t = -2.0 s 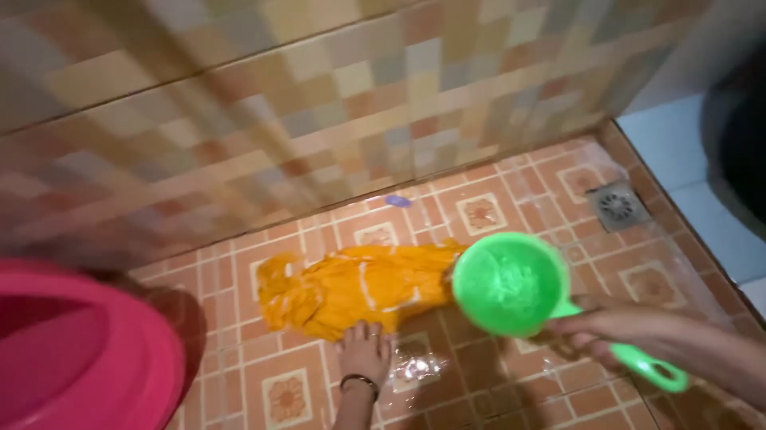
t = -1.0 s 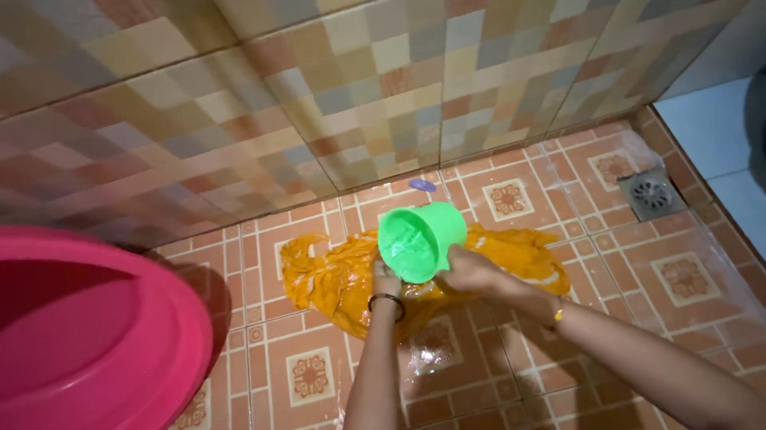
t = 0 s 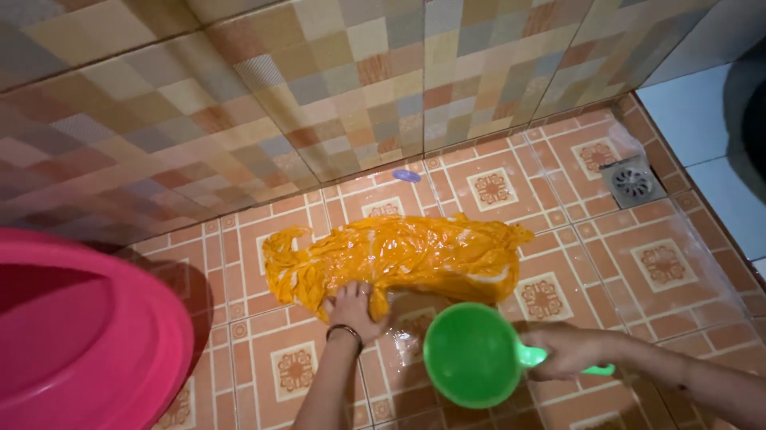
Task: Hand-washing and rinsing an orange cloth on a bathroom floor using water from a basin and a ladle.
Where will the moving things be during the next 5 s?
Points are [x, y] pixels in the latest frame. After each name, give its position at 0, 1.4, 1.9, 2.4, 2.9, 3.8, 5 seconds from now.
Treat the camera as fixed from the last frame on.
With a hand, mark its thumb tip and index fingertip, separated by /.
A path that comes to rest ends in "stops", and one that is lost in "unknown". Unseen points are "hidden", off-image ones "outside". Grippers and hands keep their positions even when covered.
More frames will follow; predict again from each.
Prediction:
orange cloth: [395, 257] [357, 230] [378, 257] [390, 248] [397, 258] [354, 241] [398, 283]
green plastic ladle: [476, 355] [453, 342] stops
left hand: [384, 312]/[365, 286] [246, 222]/[251, 218] [276, 243]/[271, 246] [393, 262]/[372, 235] [381, 241]/[371, 241] [255, 241]/[248, 250] [376, 250]/[371, 254]
right hand: [535, 374]/[507, 349] [438, 166]/[439, 165] [443, 205]/[425, 194] [395, 273]/[386, 236] [383, 243]/[382, 234] [426, 205]/[425, 185] [389, 278]/[389, 265]

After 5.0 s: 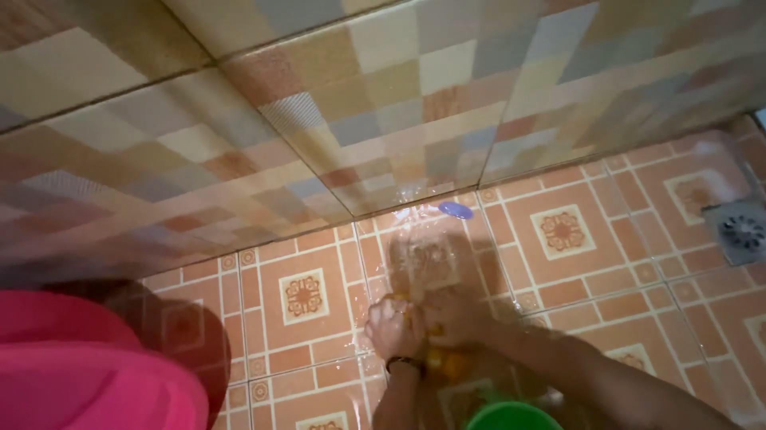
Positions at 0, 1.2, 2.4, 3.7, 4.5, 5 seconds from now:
orange cloth: [438, 344] [411, 348] [455, 286] [445, 328] [470, 318] [446, 306]
left hand: [414, 304]/[407, 306] [287, 372]/[276, 351] [431, 311]/[428, 277] [454, 349]/[464, 310] [460, 334]/[446, 293] [455, 321]/[439, 299]
right hand: [428, 335]/[427, 318] [531, 319]/[530, 299] [499, 263]/[503, 250] [504, 362]/[469, 290] [488, 370]/[481, 287] [456, 332]/[450, 287]

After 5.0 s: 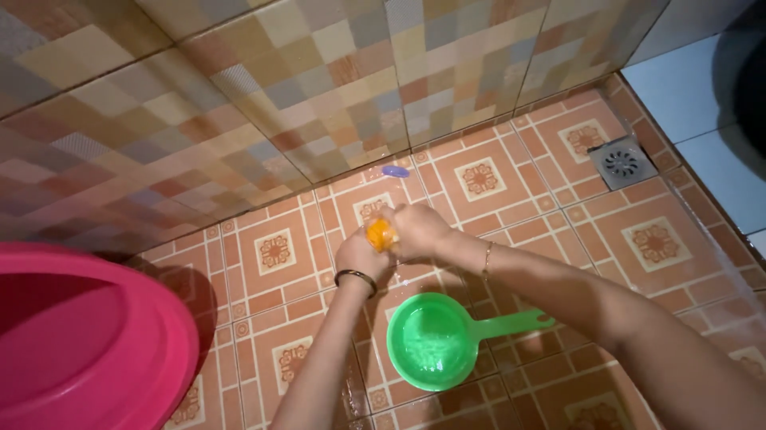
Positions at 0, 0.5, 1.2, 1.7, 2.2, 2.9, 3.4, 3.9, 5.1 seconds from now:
orange cloth: [381, 234] [390, 202] [382, 253] [394, 246] [430, 332] [402, 323] [400, 298] hidden [421, 253]
green plastic ladle: [437, 340] [437, 340] [437, 340] [437, 340] [437, 340] [419, 313] [416, 292] [419, 286] [426, 261]
left hand: [391, 247]/[379, 234] [361, 215]/[376, 204] [352, 240]/[368, 232] [347, 242]/[354, 244] [409, 341]/[415, 324] [385, 286]/[377, 281] [385, 267]/[378, 271] [385, 267]/[377, 266] [399, 245]/[396, 241]
right hand: [386, 249]/[379, 216] [402, 215]/[407, 172] [401, 281]/[396, 244] [418, 261]/[414, 229] [455, 345]/[414, 294] [418, 327]/[409, 312] [419, 290]/[414, 279] [412, 288]/[414, 283] [416, 282]/[424, 276]

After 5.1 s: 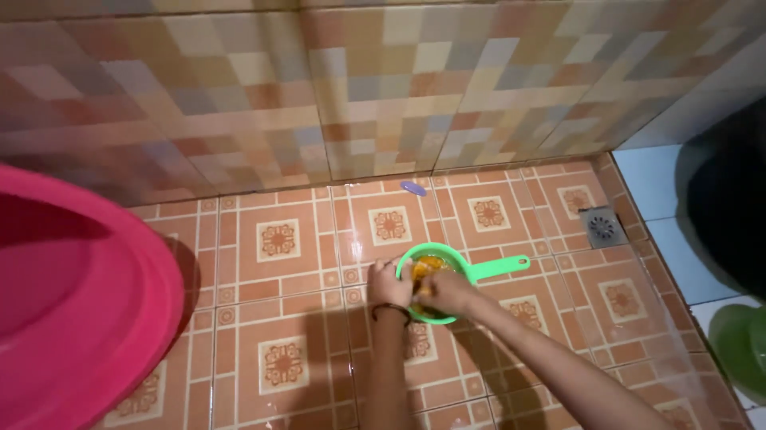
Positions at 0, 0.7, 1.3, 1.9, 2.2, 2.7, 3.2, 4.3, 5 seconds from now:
orange cloth: [425, 274] [441, 270] [450, 268] [441, 265] [435, 266] [451, 274] [444, 262] [466, 287] [458, 273]
green plastic ladle: [438, 282] [445, 279] [447, 280] [445, 279] [447, 280] [450, 283] [449, 279] [452, 298] [452, 298]
left hand: [408, 261]/[403, 257] [418, 257]/[417, 255] [419, 256]/[415, 256] [419, 256]/[419, 254] [419, 257]/[415, 256] [423, 259]/[420, 255] [423, 256]/[420, 253] [448, 225]/[449, 226] [442, 235]/[433, 231]
right hand: [416, 300]/[422, 296] [425, 298]/[425, 293] [491, 235]/[482, 240] [432, 290]/[433, 285] [429, 289]/[434, 285] [468, 260]/[473, 257] [437, 281]/[438, 266] [494, 246]/[482, 236] [480, 262]/[481, 240]

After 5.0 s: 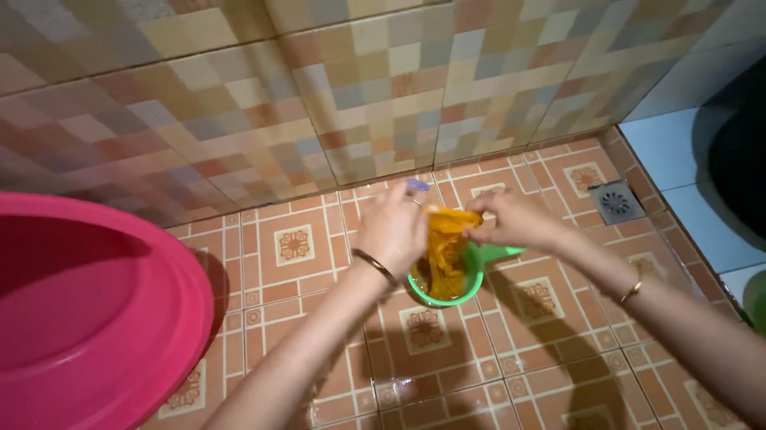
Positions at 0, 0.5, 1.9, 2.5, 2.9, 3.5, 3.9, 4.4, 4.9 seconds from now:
orange cloth: [446, 248] [447, 242] [447, 246] [450, 233] [489, 180] [522, 189] [472, 230] [434, 202] [437, 197]
left hand: [424, 214]/[416, 212] [414, 198]/[410, 199] [366, 226]/[370, 210] [422, 183]/[433, 177] [465, 262]/[439, 172] [428, 212]/[436, 208] [471, 204]/[478, 187] [380, 168]/[394, 152] [387, 201]/[429, 194]
right hand: [469, 238]/[468, 217] [493, 253]/[500, 235] [503, 228]/[505, 216] [459, 256]/[450, 200] [503, 141]/[484, 106] [654, 129]/[637, 111] [507, 305]/[477, 253] [477, 239]/[477, 213] [461, 201]/[467, 161]

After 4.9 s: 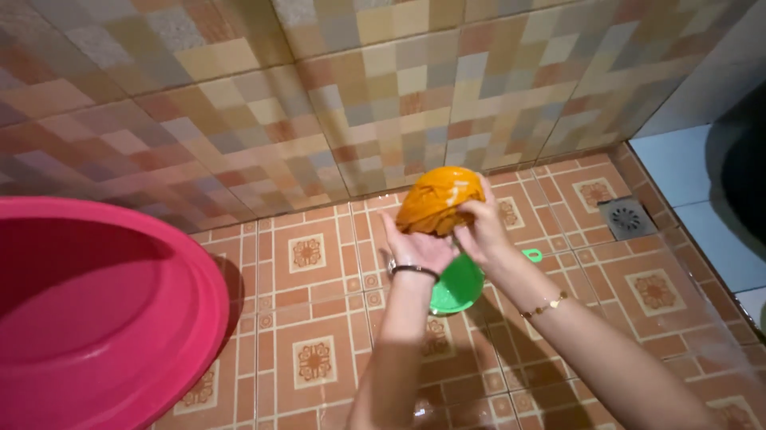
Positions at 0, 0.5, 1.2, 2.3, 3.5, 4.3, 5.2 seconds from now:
orange cloth: [439, 201] [378, 235] [369, 223] [363, 229] [358, 220] [375, 233] [433, 227]
left hand: [392, 205]/[433, 199] [351, 237]/[371, 217] [361, 215]/[366, 206] [359, 223]/[353, 212] [338, 229]/[362, 213] [370, 224]/[367, 212] [386, 234]/[411, 221]
right hand: [461, 204]/[468, 166] [402, 260]/[383, 228] [393, 249]/[384, 246] [386, 262]/[384, 245] [328, 224]/[338, 206] [368, 233]/[368, 231] [477, 211]/[467, 186]

